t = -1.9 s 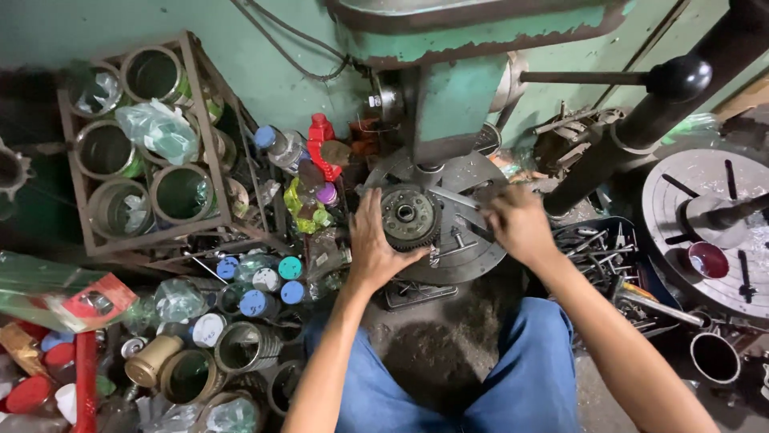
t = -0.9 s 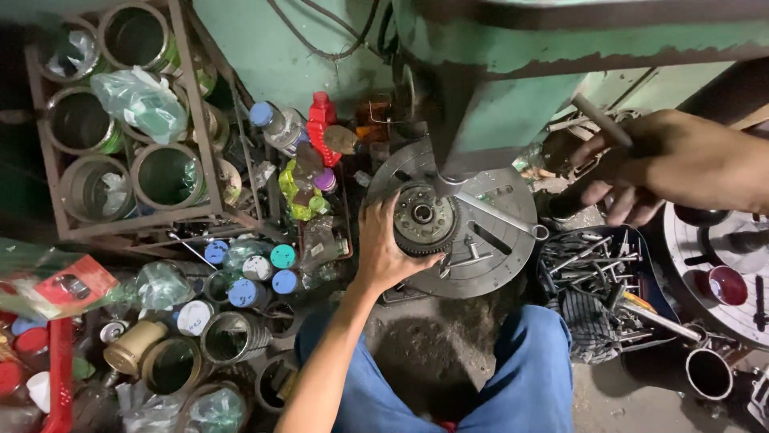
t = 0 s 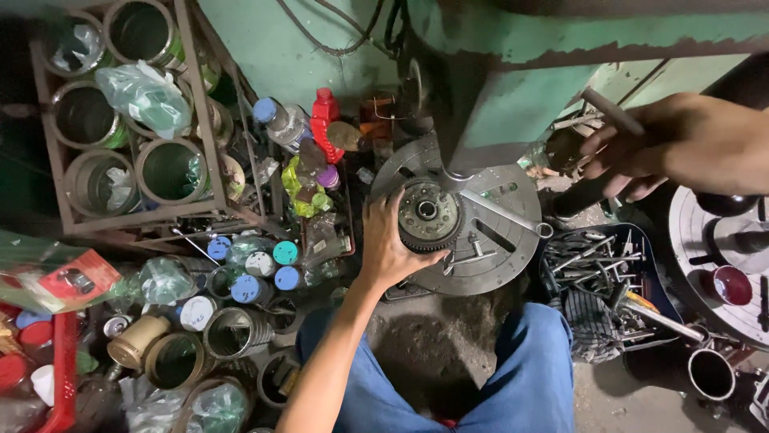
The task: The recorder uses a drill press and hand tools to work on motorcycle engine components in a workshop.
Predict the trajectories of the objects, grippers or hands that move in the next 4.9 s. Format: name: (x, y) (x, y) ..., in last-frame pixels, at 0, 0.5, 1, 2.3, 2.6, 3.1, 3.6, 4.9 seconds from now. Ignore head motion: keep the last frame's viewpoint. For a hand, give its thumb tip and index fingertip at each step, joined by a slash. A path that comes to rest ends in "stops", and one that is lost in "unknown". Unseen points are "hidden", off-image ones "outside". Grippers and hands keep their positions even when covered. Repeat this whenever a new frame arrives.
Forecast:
drill press feed lever with black knob: (622, 119) (622, 113) (626, 107) (614, 141) (614, 141) (612, 143) (611, 143) (660, 82)
right hand: (633, 168)/(591, 152) (630, 166)/(590, 150) (641, 164)/(601, 151) (617, 181)/(607, 186) (616, 179)/(606, 185) (616, 179)/(604, 184) (617, 179)/(601, 183) (647, 117)/(629, 116)

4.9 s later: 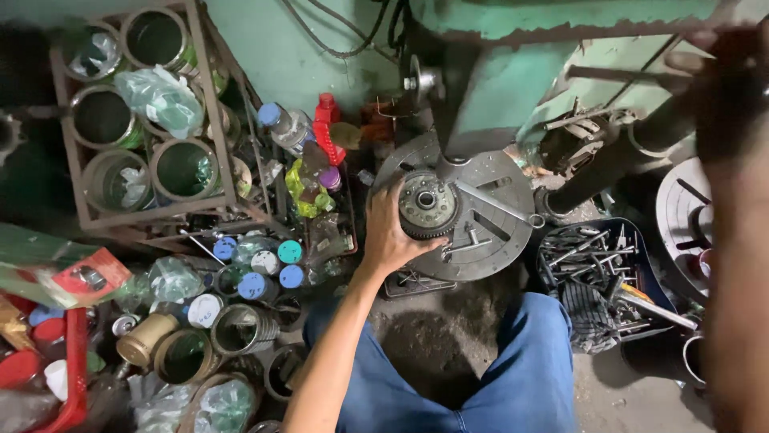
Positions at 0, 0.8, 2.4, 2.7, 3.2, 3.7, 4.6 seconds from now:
round metal clutch gear: (428, 204) (398, 217) (432, 204) stops
long silver combination wrench: (495, 202) (512, 200) (500, 204) stops
drill press feed lever with black knob: (637, 78) (648, 79) (654, 83) (616, 99) (603, 120) (605, 114) (606, 110)
left hand: (445, 243)/(401, 181) (413, 252)/(370, 191) (452, 242)/(405, 176) stops
right hand: (625, 108)/(609, 108) (542, 221)/(532, 206) (682, 63)/(678, 80) (617, 148)/(609, 142) (592, 158)/(581, 159) (594, 157)/(582, 158) (607, 149)/(585, 148)

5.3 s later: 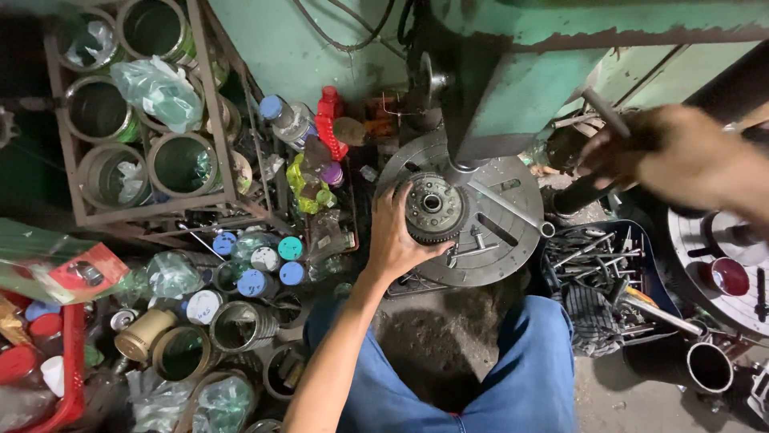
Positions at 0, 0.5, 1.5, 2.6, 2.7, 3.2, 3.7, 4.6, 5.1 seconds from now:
drill press feed lever with black knob: (613, 120) (609, 126) (604, 125) (607, 137) (609, 138) (606, 138) stops
right hand: (598, 166)/(586, 162) (601, 168)/(591, 161) (604, 173)/(587, 167) (613, 172)/(603, 179) (613, 173)/(602, 180) (609, 171)/(601, 176) (606, 168)/(599, 169) stops

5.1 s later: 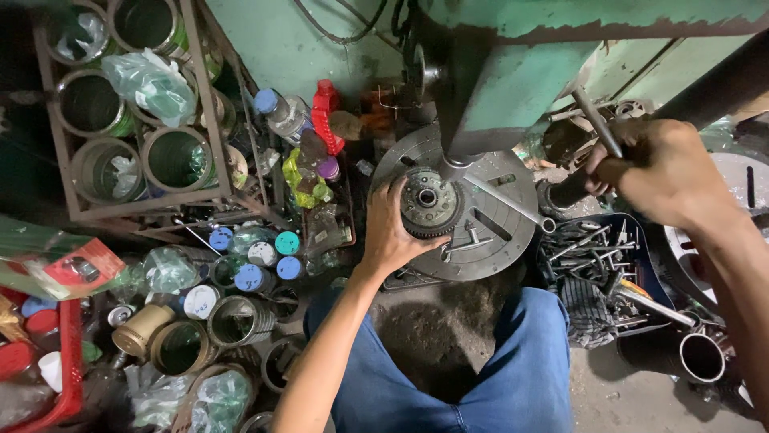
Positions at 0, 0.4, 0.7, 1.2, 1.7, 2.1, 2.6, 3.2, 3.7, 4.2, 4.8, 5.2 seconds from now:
round metal clutch gear: (429, 202) (429, 202) (429, 202) (402, 220) (400, 220) (406, 214) (432, 202) stops
long silver combination wrench: (505, 200) (505, 200) (490, 192) (494, 186) (498, 202) (520, 186) (506, 194) stops
drill press feed lever with black knob: (603, 132) (599, 106) (679, 76) (679, 76) (679, 76) (679, 76) (679, 76) (647, 78) (624, 116) (624, 128) (618, 131) (627, 111)
left hand: (445, 239)/(404, 177) (448, 238)/(406, 177) (447, 239)/(406, 180) (420, 252)/(375, 194) (415, 256)/(372, 194) (426, 256)/(377, 192) (457, 239)/(401, 176) (448, 242)/(406, 178) stops
right hand: (600, 160)/(598, 156) (634, 128)/(604, 126) (508, 218)/(516, 186) (517, 205)/(522, 176) (527, 215)/(514, 196) (542, 211)/(533, 188) (548, 180)/(541, 169) (654, 89)/(650, 83) (618, 167)/(600, 169) (614, 171)/(594, 167) (608, 175)/(587, 171) (647, 157)/(609, 153)

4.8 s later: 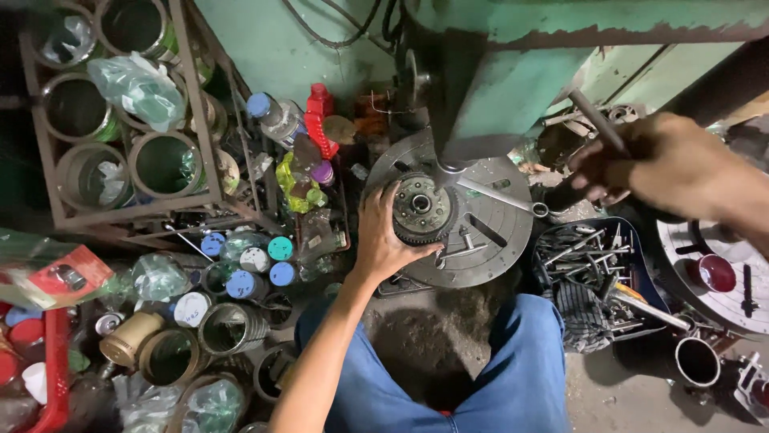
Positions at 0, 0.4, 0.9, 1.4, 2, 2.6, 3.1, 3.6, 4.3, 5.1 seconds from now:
drill press feed lever with black knob: (607, 130) (616, 110) (608, 119) (601, 132) (615, 106) (610, 113) (611, 108) (611, 114) (604, 137) (609, 117)
right hand: (598, 175)/(577, 172) (637, 157)/(599, 153) (627, 174)/(584, 163) (616, 154)/(586, 160) (639, 154)/(606, 147) (631, 162)/(594, 149) (637, 158)/(601, 150) (627, 163)/(597, 154) (601, 178)/(592, 180) (611, 172)/(596, 167)

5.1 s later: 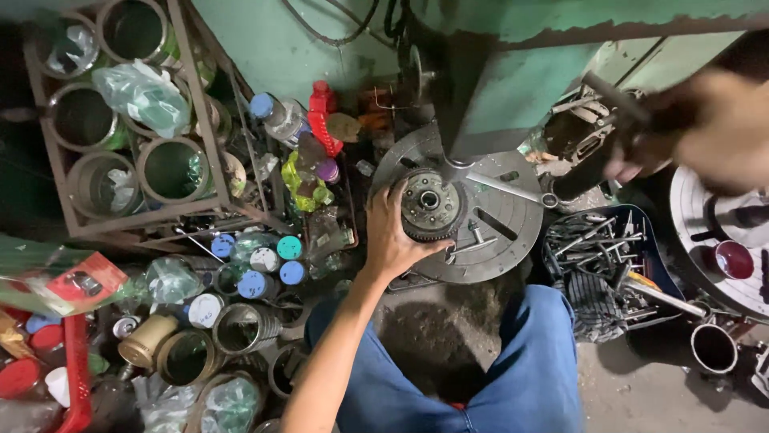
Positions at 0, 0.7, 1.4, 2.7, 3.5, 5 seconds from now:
round metal clutch gear: (430, 204) (430, 204) (430, 204) (428, 203) (429, 204) (403, 216)
drill press feed lever with black knob: (625, 103) (614, 125) (614, 125) (612, 128) (612, 129) (660, 71)
left hand: (450, 241)/(404, 178) (450, 243)/(404, 180) (451, 243)/(405, 179) (450, 241)/(404, 178) (450, 243)/(405, 179) (410, 257)/(372, 185)
right hand: (625, 159)/(610, 154) (622, 169)/(613, 176) (621, 168)/(613, 172) (612, 165)/(607, 170) (614, 169)/(604, 173) (543, 202)/(538, 182)

